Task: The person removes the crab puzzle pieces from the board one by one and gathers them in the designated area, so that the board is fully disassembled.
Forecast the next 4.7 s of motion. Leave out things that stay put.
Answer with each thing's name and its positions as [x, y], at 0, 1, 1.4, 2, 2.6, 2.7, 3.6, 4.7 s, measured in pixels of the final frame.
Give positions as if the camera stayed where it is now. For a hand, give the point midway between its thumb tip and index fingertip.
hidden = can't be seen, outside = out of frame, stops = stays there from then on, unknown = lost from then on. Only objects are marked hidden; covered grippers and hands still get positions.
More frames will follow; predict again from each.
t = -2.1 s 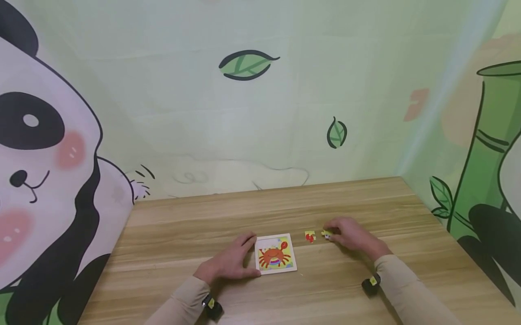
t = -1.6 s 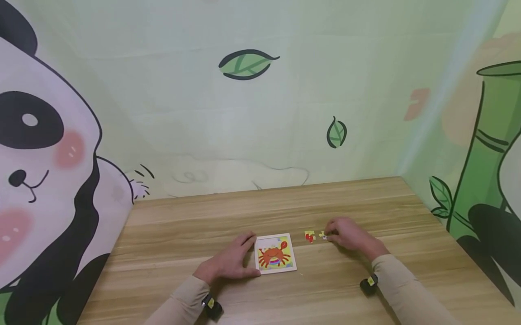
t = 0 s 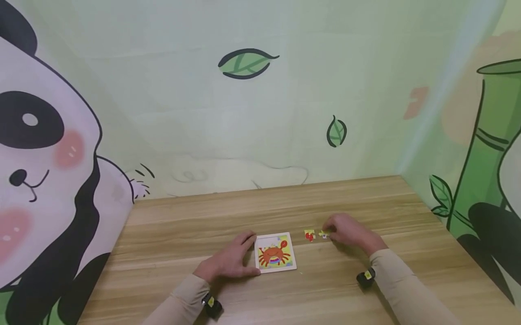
right hand: [318, 228] [300, 225] [294, 226] [282, 231] [278, 232] [278, 233] [275, 235] [280, 235]

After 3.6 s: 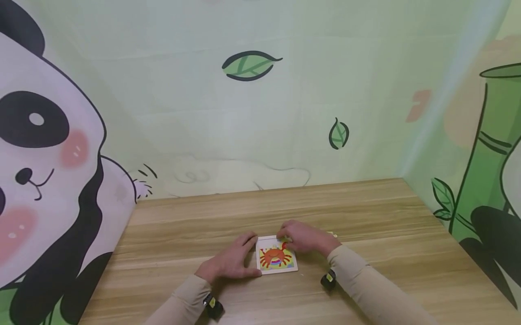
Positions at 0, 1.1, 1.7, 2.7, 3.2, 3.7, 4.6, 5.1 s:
corner puzzle piece with red claw: [286, 243] [284, 244] [284, 243] [287, 240] [287, 240] [288, 237] [295, 232] [305, 228]
right hand: [276, 236] [282, 237] [279, 238] [279, 237] [279, 235] [280, 233] [286, 228] [296, 224]

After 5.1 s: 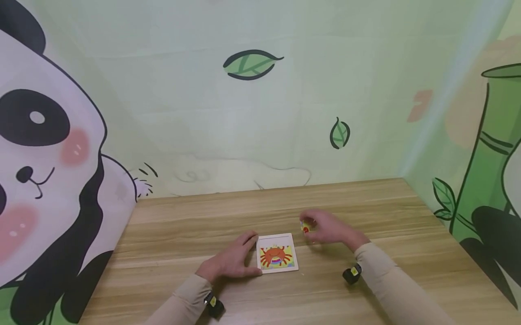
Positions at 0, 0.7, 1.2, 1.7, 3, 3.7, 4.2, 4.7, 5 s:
corner puzzle piece with red claw: [305, 227] [325, 229] [335, 229] [340, 232] [345, 234] stops
right hand: [296, 223] [315, 224] [323, 225] [329, 226] [334, 229] [333, 230] [332, 231] stops

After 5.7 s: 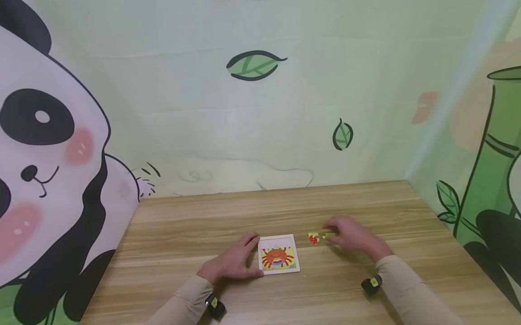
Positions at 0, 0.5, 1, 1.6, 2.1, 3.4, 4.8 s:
right hand: [317, 228] [306, 228] [297, 230] [287, 232] [276, 236] [264, 247] [260, 245]

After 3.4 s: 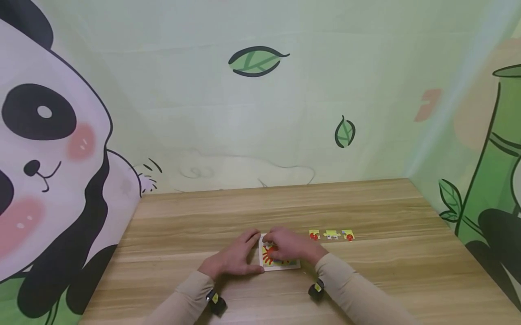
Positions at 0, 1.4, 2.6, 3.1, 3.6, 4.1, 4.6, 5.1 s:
puzzle piece with red crab legs: [267, 251] [268, 249] [273, 243] [276, 241] [279, 239] [285, 237] [293, 236] [300, 235]
right hand: [265, 244] [261, 242] [265, 241] [266, 238] [271, 235] [275, 233] [283, 231] [291, 231]

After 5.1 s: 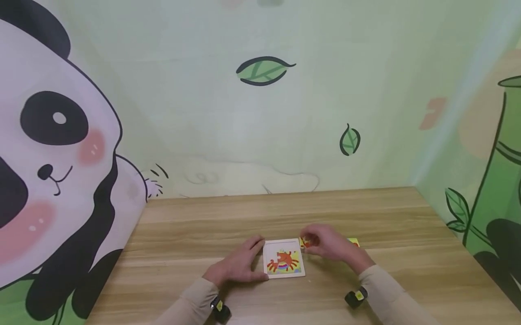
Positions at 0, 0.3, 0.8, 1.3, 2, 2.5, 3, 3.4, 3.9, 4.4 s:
puzzle piece with red crab legs: [305, 242] [308, 241] [315, 245] [321, 251] [326, 258] [324, 257] stops
right hand: [296, 238] [299, 237] [305, 240] [313, 246] [316, 252] [315, 253] [316, 254] [316, 254] [315, 253] [313, 250]

